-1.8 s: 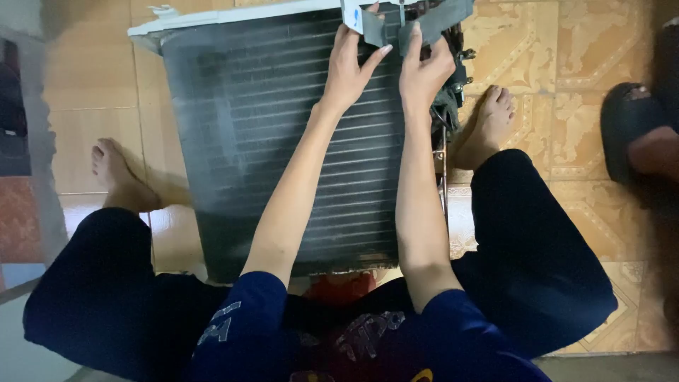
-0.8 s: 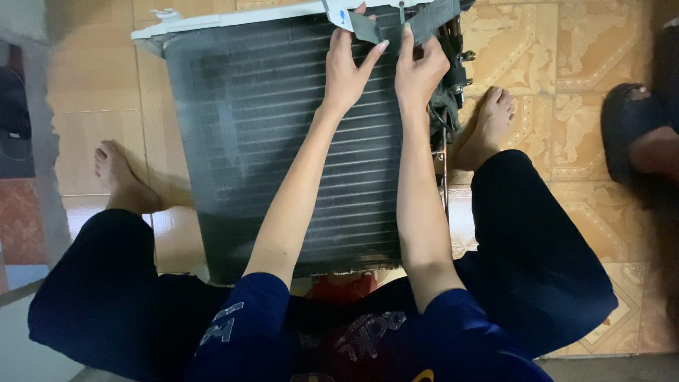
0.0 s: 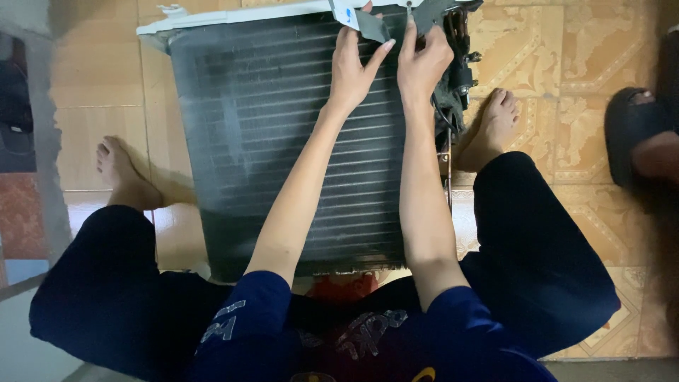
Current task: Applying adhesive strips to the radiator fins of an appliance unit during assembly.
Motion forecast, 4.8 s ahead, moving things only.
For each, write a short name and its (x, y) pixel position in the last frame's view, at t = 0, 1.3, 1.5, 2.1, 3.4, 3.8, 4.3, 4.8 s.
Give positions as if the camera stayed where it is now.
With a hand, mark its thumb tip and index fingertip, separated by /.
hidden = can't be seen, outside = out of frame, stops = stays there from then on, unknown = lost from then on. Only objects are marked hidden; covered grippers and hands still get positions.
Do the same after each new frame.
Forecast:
bent metal strip with white and blue label: (361, 22) (361, 23) (360, 25) (325, 51) (213, 84) (233, 75) (237, 51) (240, 55)
plain grey metal strip: (426, 15) (427, 4) (423, 1) (421, 4) (348, 57) (355, 40) (331, 18) (333, 22)
left hand: (392, 46)/(370, 8) (392, 47)/(367, 6) (390, 50)/(366, 9) (362, 73)/(333, 35) (244, 85)/(221, 67) (262, 76)/(258, 79) (261, 53)/(257, 48) (264, 54)/(264, 62)
right hand: (413, 20)/(419, 48) (410, 13)/(411, 33) (406, 11)/(407, 26) (406, 23)/(414, 25) (330, 62)/(349, 94) (331, 42)/(341, 57) (311, 29)/(323, 48) (313, 33)/(326, 52)

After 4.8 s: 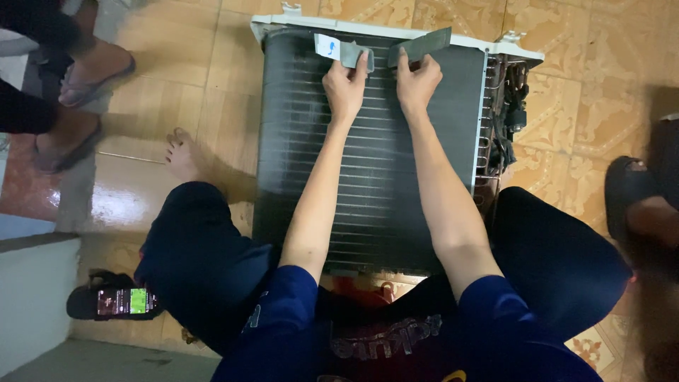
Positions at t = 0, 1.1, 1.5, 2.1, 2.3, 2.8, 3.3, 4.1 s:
bent metal strip with white and blue label: (343, 52) (345, 53) (344, 53) (345, 56) (345, 54) (345, 55) (345, 56) (297, 71)
plain grey metal strip: (421, 46) (417, 40) (411, 36) (411, 38) (411, 42) (419, 58) (420, 60) (434, 79)
left hand: (365, 56)/(358, 62) (367, 58)/(363, 62) (367, 59)/(361, 64) (366, 61)/(361, 68) (367, 60)/(361, 64) (367, 61)/(362, 65) (366, 62)/(359, 70) (317, 69)/(316, 74)
right hand: (403, 50)/(406, 67) (399, 52)/(403, 63) (398, 48)/(403, 61) (398, 50)/(402, 62) (398, 49)/(402, 66) (405, 54)/(404, 72) (408, 52)/(408, 63) (419, 69)/(427, 60)

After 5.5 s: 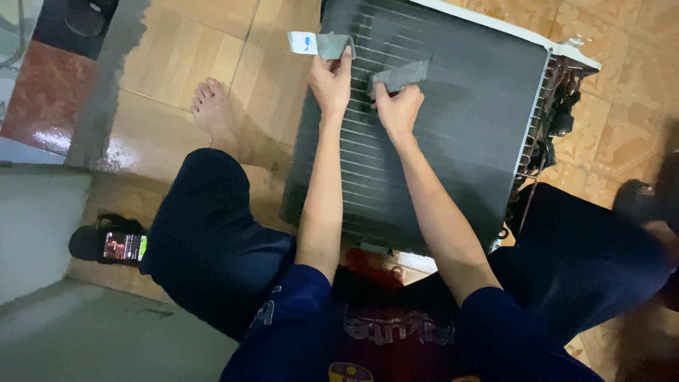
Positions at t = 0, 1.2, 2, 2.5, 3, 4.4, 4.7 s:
bent metal strip with white and blue label: (320, 45) (321, 45) (323, 45) (325, 43) (322, 35) (311, 39) (309, 36)
plain grey metal strip: (400, 77) (397, 74) (379, 76) (371, 111) (364, 126) (364, 125) (430, 128)
left hand: (348, 52)/(339, 55) (349, 53)/(339, 51) (351, 51)/(340, 58) (352, 51)/(343, 51) (349, 44)/(339, 37) (341, 39)/(315, 35) (339, 38)/(316, 34)
right hand: (379, 82)/(378, 87) (378, 77)/(383, 95) (369, 85)/(379, 98) (363, 117)/(373, 128) (357, 131)/(366, 140) (361, 126)/(363, 142) (411, 117)/(415, 123)

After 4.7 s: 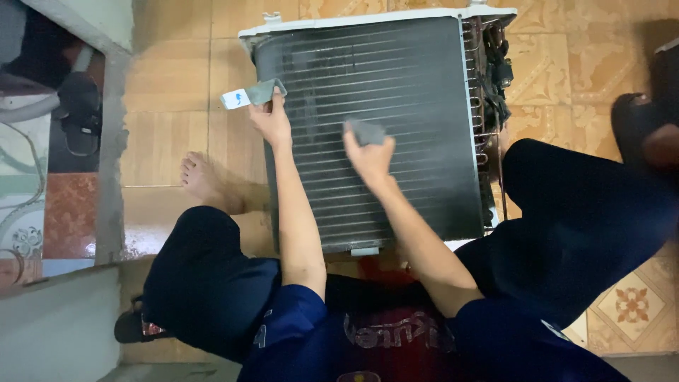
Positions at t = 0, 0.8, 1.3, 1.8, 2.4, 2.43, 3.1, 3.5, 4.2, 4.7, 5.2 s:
bent metal strip with white and blue label: (253, 94) (328, 102) (340, 98) (354, 97) (353, 126) (354, 125) (362, 102) (367, 106) (371, 107) (376, 108) (339, 114)
plain grey metal strip: (366, 132) (408, 119) (414, 116) (453, 96) (451, 110) (452, 108) (449, 108) (454, 116) (455, 110) (445, 113) (412, 120)
left hand: (276, 88)/(259, 91) (348, 93)/(349, 107) (349, 101)/(351, 103) (330, 84)/(349, 72) (287, 88)/(310, 121) (286, 89)/(310, 121) (363, 86)/(390, 56) (383, 95)/(398, 71) (394, 100)/(402, 76) (398, 98)/(406, 76) (353, 109)/(347, 98)
right hand: (346, 128)/(350, 132) (401, 108)/(387, 130) (420, 109)/(398, 115) (450, 88)/(437, 90) (480, 91)/(434, 79) (482, 91)/(434, 77) (482, 94)/(435, 68) (408, 115)/(438, 68) (420, 95)/(426, 86) (421, 96)/(424, 92) (390, 116)/(409, 111)

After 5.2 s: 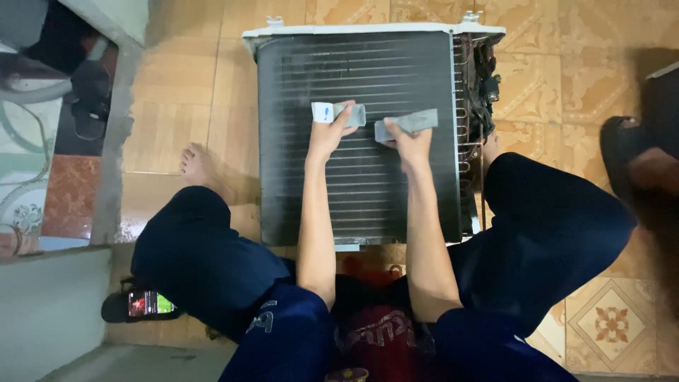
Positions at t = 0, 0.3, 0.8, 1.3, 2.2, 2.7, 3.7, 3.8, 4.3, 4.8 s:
plain grey metal strip: (407, 124) (394, 118) stops
left hand: (351, 109)/(346, 99) (356, 110)/(343, 108) (354, 113)/(347, 113) (356, 113)/(343, 113) (355, 114)/(349, 114) stops
right hand: (386, 118)/(405, 115) (369, 118)/(393, 111) (372, 115)/(387, 115) (375, 114)/(385, 116) (374, 116)/(385, 114) (370, 114)/(386, 119) (374, 113)/(382, 122) (371, 113)/(385, 120) (371, 112)/(385, 118) (370, 115)/(389, 113)

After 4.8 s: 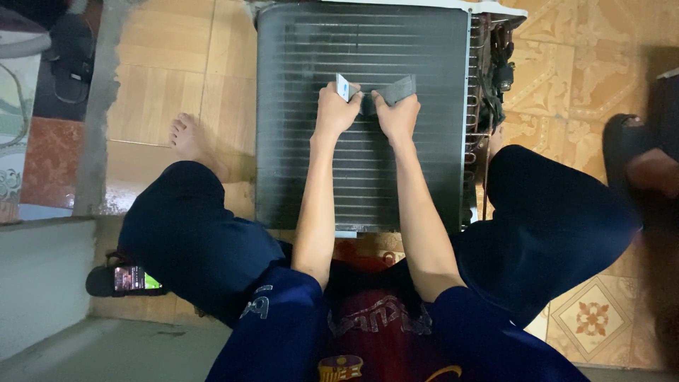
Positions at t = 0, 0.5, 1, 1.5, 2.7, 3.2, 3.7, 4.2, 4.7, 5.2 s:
bent metal strip with white and blue label: (347, 89) (348, 89) (352, 86) (360, 86) (344, 94) (344, 89) (328, 90) (328, 91) (331, 92) (334, 92)
plain grey metal strip: (393, 92) (392, 92) (391, 90) (391, 89) (418, 104) (412, 98) (417, 96) (414, 89) (399, 101) (390, 90)
left hand: (363, 92)/(354, 88) (361, 92)/(356, 89) (362, 90)/(360, 89) (369, 92)/(362, 92) (360, 89)/(349, 89) (365, 96)/(350, 84) (345, 85)/(328, 79) (345, 89)/(331, 85) (345, 91)/(340, 88) (346, 97)/(339, 85)
right hand: (371, 92)/(392, 90) (372, 92)/(389, 91) (372, 92)/(387, 99) (375, 92)/(389, 101) (403, 92)/(420, 98) (384, 102)/(406, 83) (397, 96)/(404, 84) (385, 101)/(397, 96) (376, 102)/(384, 109) (366, 97)/(376, 113)

